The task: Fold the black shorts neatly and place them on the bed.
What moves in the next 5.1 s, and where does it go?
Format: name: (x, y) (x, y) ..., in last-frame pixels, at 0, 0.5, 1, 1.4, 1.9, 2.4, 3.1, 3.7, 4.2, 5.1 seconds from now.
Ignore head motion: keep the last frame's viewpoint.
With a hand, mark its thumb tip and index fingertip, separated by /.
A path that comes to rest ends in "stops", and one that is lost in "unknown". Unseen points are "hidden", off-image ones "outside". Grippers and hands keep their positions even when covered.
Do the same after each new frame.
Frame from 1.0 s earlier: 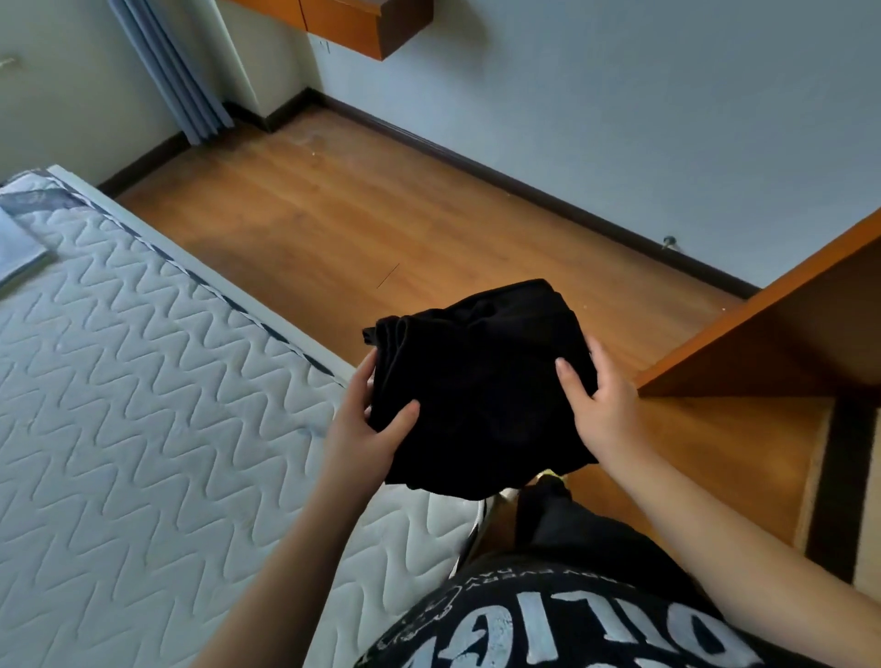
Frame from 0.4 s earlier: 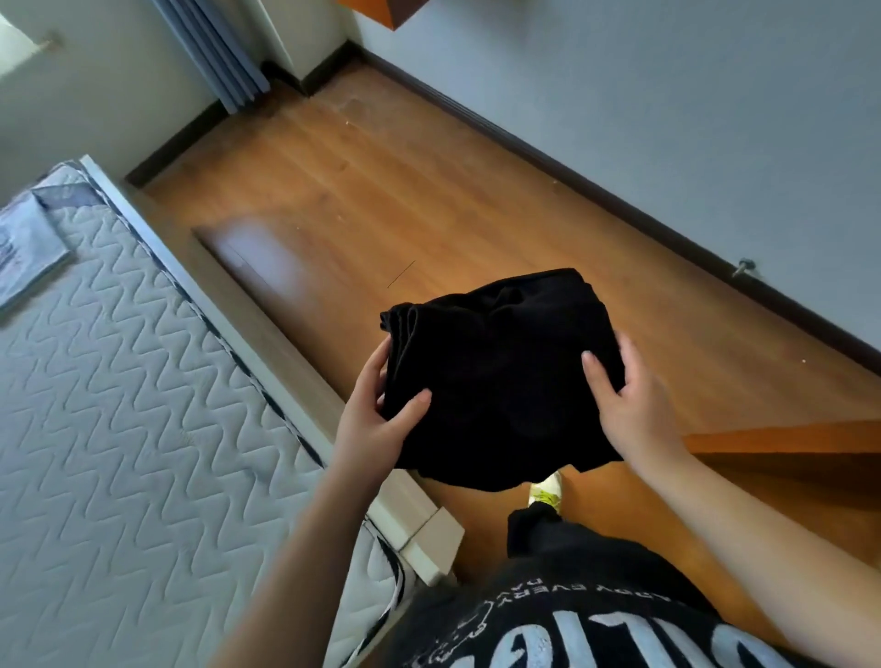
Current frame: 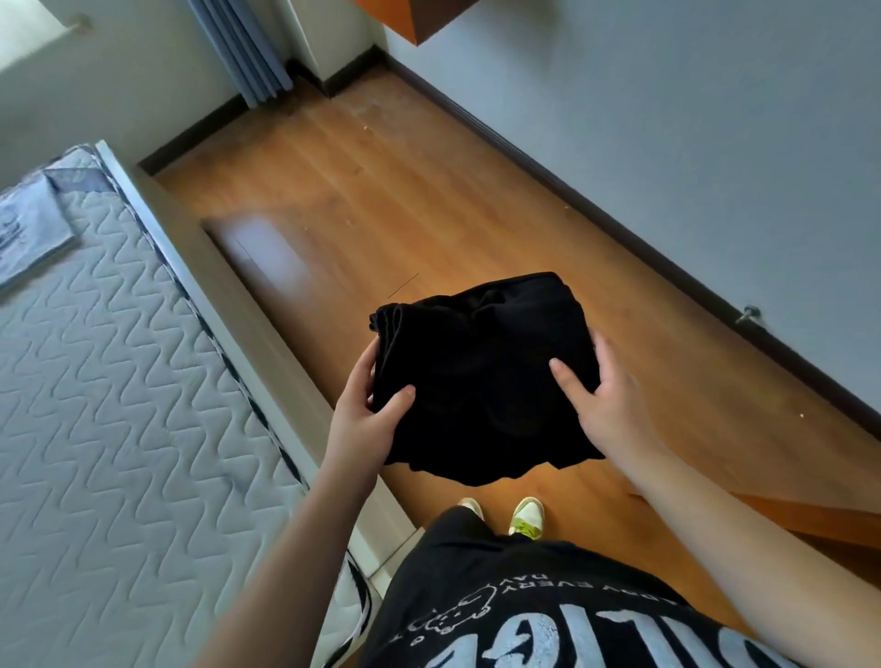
folded black shorts: (487, 380) (368, 275) (316, 157) (287, 63) (180, 44) (112, 7) outside outside outside outside
left hand: (414, 389)/(386, 336) (280, 280)/(256, 249) (231, 146)/(202, 123) (209, 35)/(182, 21) (104, 24)/(75, 11) outside outside outside outside outside
right hand: (552, 361)/(574, 321) (411, 218)/(444, 197) (349, 100)/(365, 83) outside outside outside outside outside outside outside

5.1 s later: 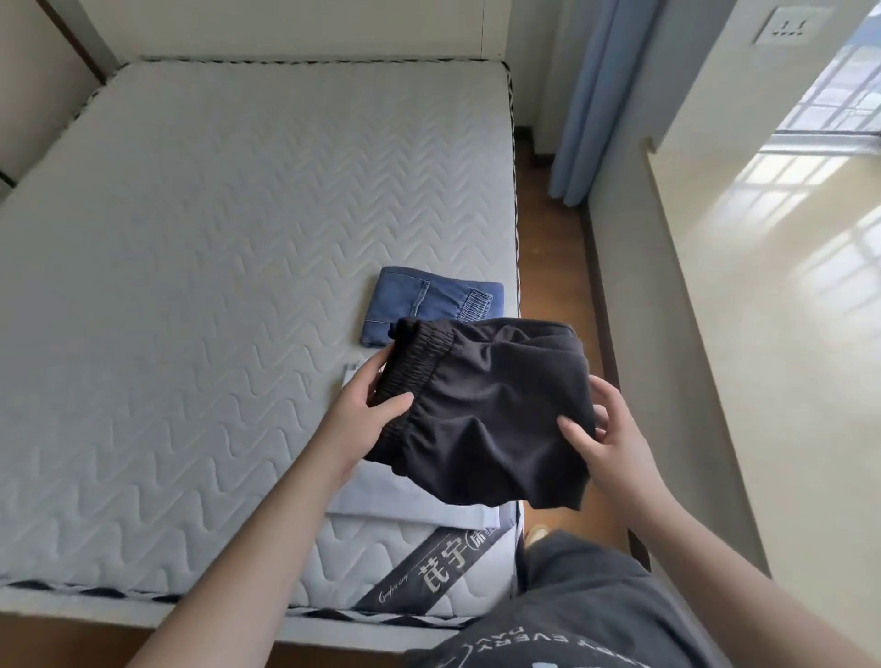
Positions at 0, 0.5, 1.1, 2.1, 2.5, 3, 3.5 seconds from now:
folded black shorts: (487, 410) (448, 315) (428, 322) (435, 325) (434, 324) (431, 316) (431, 316)
left hand: (409, 397)/(402, 345) (403, 293)/(393, 266) (399, 301)/(379, 292) (410, 278)/(399, 273) (399, 274)/(390, 276) (416, 317)/(408, 301) (414, 304)/(406, 295)
right hand: (558, 420)/(576, 379) (496, 309)/(499, 293) (465, 302)/(478, 300) (472, 279)/(477, 285) (478, 279)/(482, 286) (434, 319)/(446, 299) (456, 310)/(463, 301)

